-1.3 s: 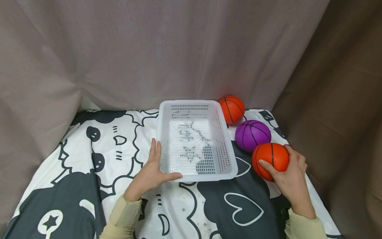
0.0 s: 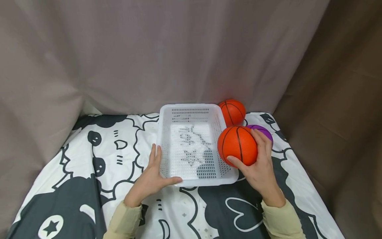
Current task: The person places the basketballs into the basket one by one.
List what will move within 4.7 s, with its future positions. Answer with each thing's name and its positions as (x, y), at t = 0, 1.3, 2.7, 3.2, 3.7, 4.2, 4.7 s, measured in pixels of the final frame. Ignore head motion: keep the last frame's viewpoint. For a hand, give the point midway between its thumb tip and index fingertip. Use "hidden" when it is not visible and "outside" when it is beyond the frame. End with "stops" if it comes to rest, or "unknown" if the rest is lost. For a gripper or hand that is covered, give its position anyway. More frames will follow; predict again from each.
orange basketball: (238, 147) (207, 157) (205, 162) stops
right hand: (246, 144) (209, 153) (209, 154) (245, 137) (272, 131) (268, 134) (264, 135)

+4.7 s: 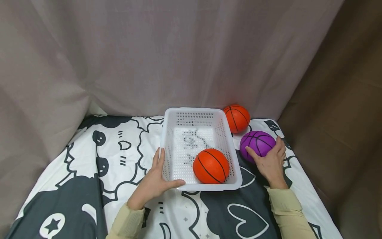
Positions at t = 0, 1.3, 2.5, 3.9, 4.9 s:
purple basketball: (258, 147) (259, 133) (222, 120) (208, 132) (206, 136)
right hand: (269, 142) (268, 127) (229, 115) (211, 128) (209, 131)

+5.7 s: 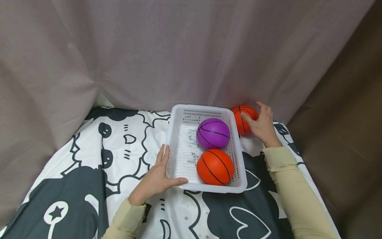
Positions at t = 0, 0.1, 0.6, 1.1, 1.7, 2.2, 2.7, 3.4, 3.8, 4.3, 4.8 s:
orange basketball: (244, 120) (244, 120) (244, 120) (244, 120) (245, 120) (252, 118) (252, 109) (237, 99) (227, 106) (206, 122) (195, 133)
right hand: (255, 108) (258, 108) (257, 113) (253, 115) (254, 115) (262, 114) (264, 105) (250, 98) (239, 105) (216, 122) (202, 134)

